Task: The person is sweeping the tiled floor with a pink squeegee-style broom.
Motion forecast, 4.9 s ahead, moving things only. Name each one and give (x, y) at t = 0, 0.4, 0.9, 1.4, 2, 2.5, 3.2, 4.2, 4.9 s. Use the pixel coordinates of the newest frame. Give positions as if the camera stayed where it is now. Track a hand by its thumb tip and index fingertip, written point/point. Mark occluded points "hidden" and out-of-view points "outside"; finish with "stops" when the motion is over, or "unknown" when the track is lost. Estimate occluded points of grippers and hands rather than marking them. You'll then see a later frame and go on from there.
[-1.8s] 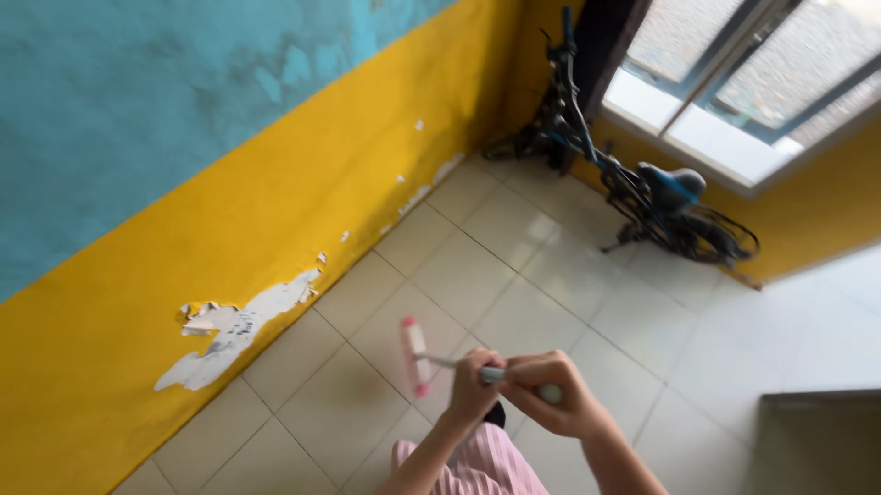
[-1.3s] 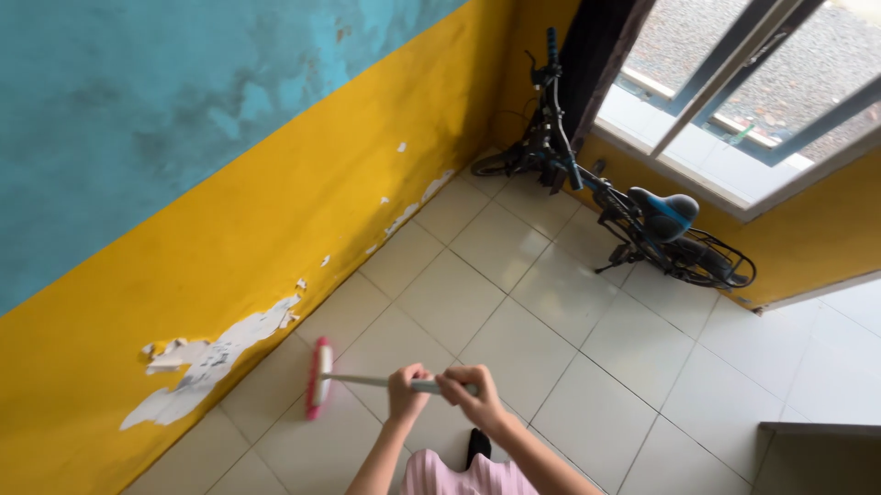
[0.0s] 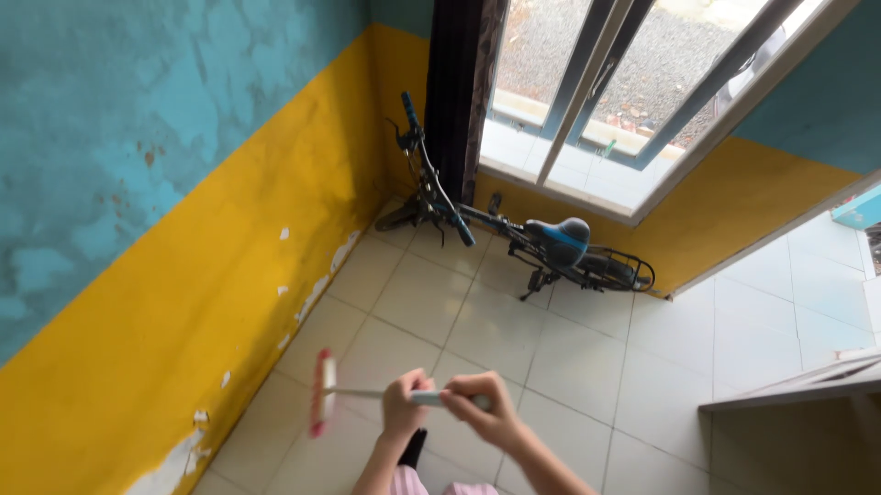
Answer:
pink broom with light blue handle: (365, 393) (356, 358) (403, 284) (392, 264) (430, 260) (498, 272) (624, 258) (587, 306) (487, 418)
left hand: (429, 381)/(418, 393) (416, 363)/(408, 369) (463, 302)/(450, 309) (445, 287)/(438, 291) (486, 278)/(475, 284) (545, 290)/(535, 295) (635, 299)/(623, 295) (608, 345)/(596, 347) (536, 417)/(521, 430)
right hand: (444, 396)/(451, 410) (423, 355)/(434, 368) (451, 277)/(471, 293) (451, 274)/(461, 293) (500, 252)/(511, 271) (557, 263)/(577, 277) (603, 294)/(622, 298) (601, 325)/(633, 334) (571, 479)/(607, 471)

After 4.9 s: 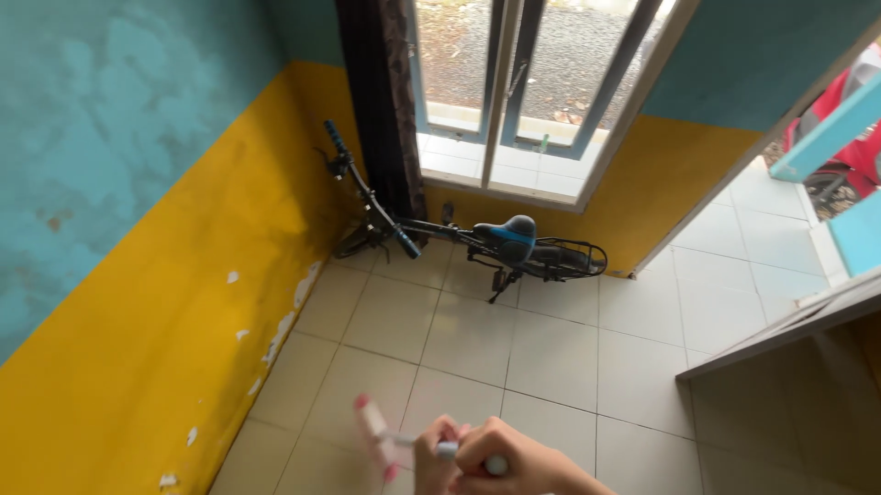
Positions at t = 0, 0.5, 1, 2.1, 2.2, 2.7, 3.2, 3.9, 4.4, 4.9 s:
pink broom with light blue handle: (402, 440) outside (533, 419) (513, 493) (540, 479) (666, 396) outside outside outside outside
left hand: (467, 427)/(453, 442) (419, 491)/(409, 489) (560, 410)/(559, 417) (557, 463)/(550, 471) (582, 454)/(577, 463) (680, 427)/(661, 434) outside outside outside outside
right hand: (459, 492)/(494, 478) outside/(434, 494) (582, 446)/(605, 447) (616, 474)/(636, 475) (644, 472)/(666, 472) outside outside outside outside outside

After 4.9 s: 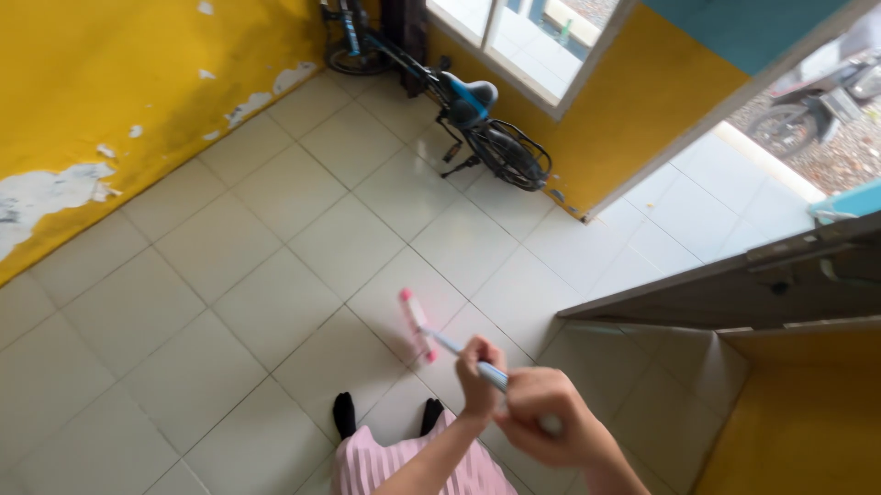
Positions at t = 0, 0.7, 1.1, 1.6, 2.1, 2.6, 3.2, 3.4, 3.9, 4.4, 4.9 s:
pink broom with light blue handle: (449, 345) (468, 333) outside outside (446, 464) outside outside outside outside outside outside
left hand: (501, 351)/(494, 357) (502, 363)/(493, 366) (339, 479)/outside outside (491, 471)/(476, 457) outside outside outside outside outside outside
right hand: (503, 418)/(546, 426) (453, 463)/(485, 467) outside outside outside outside outside outside outside outside outside

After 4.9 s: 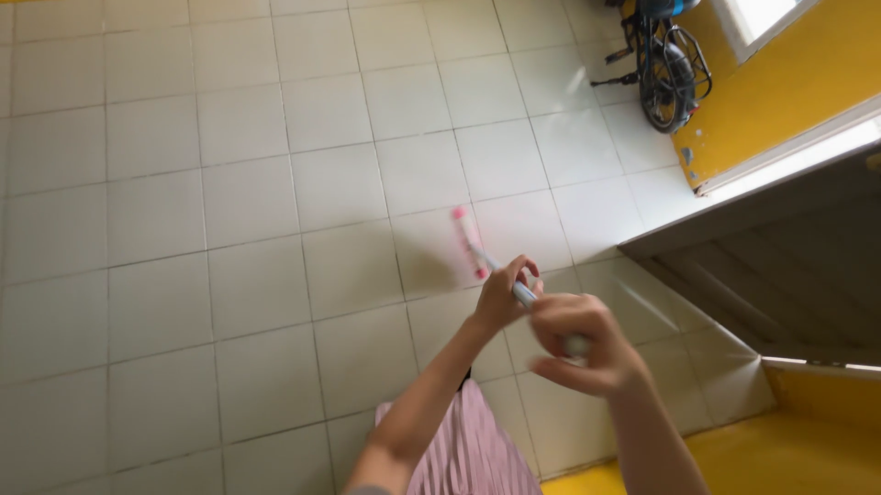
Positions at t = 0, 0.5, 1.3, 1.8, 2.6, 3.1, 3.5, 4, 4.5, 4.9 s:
pink broom with light blue handle: (491, 265) (341, 422) (599, 302) (687, 319) (619, 218) (417, 208) (495, 126) (508, 44) (414, 48) outside
left hand: (539, 286)/(532, 277) (408, 387)/(403, 382) (582, 311)/(584, 316) (692, 339)/(681, 335) (679, 244)/(654, 257) (466, 221)/(460, 224) (533, 165)/(524, 168) (549, 103)/(538, 96) (463, 81)/(457, 80) (561, 40)/(553, 38)
right hand: (539, 365)/(579, 352) (436, 410)/(465, 423) (578, 394)/(598, 402) (742, 409)/(785, 422) (788, 274)/(817, 287) (519, 187)/(529, 204) (522, 121)/(533, 137) (514, 55)/(546, 57) (498, 28)/(513, 43) outside

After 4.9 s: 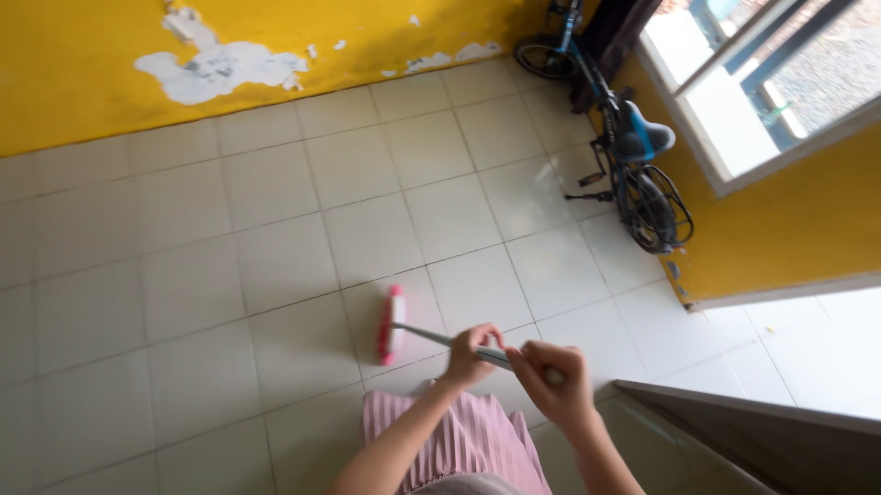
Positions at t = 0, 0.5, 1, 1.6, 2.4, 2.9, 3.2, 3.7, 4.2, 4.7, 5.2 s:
pink broom with light blue handle: (434, 337) (554, 274) (400, 174) (387, 140) (485, 101) (430, 52) (492, 61) (547, 99) outside (525, 7) (603, 59)
left hand: (509, 349)/(498, 346) (583, 313)/(578, 310) (468, 204)/(458, 207) (450, 169)/(440, 169) (523, 160)/(513, 156) (468, 99)/(461, 97) (526, 110)/(523, 105) (560, 136)/(566, 131) (520, 36)/(521, 31) (532, 62)/(533, 57) (612, 116)/(619, 110)
right hand: (514, 353)/(534, 378) (506, 319)/(532, 331) (481, 195)/(498, 215) (465, 151)/(461, 156) (478, 95)/(489, 103) (489, 71)/(484, 79) (552, 62)/(546, 74) (555, 120)/(565, 122) outside (549, 24)/(543, 30) (654, 62)/(648, 74)

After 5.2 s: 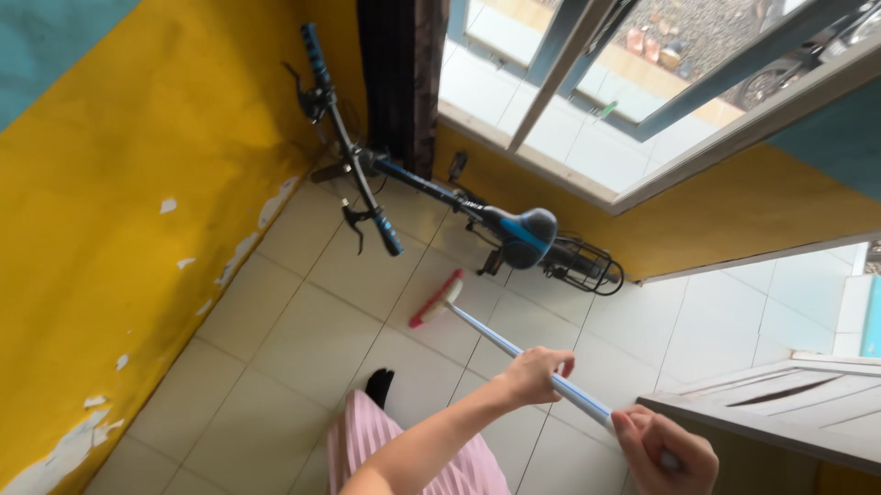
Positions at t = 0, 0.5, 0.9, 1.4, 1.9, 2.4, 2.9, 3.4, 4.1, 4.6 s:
pink broom with light blue handle: (496, 338) (477, 258) (516, 300) (507, 326) (554, 342) (697, 399) (675, 382) (771, 389) (848, 378) outside
left hand: (562, 385)/(563, 373) (512, 303)/(505, 293) (549, 365)/(548, 361) (574, 378)/(555, 377) (607, 370)/(587, 372) (729, 446)/(699, 448) (687, 422)/(667, 420) (735, 439)/(715, 424) (828, 436)/(815, 433) outside/(856, 412)
right hand: (621, 413)/(632, 446) (537, 327)/(538, 345) (603, 395)/(601, 414) (652, 418)/(659, 445) (658, 399)/(673, 429) outside (807, 494)/outside outside outside outside

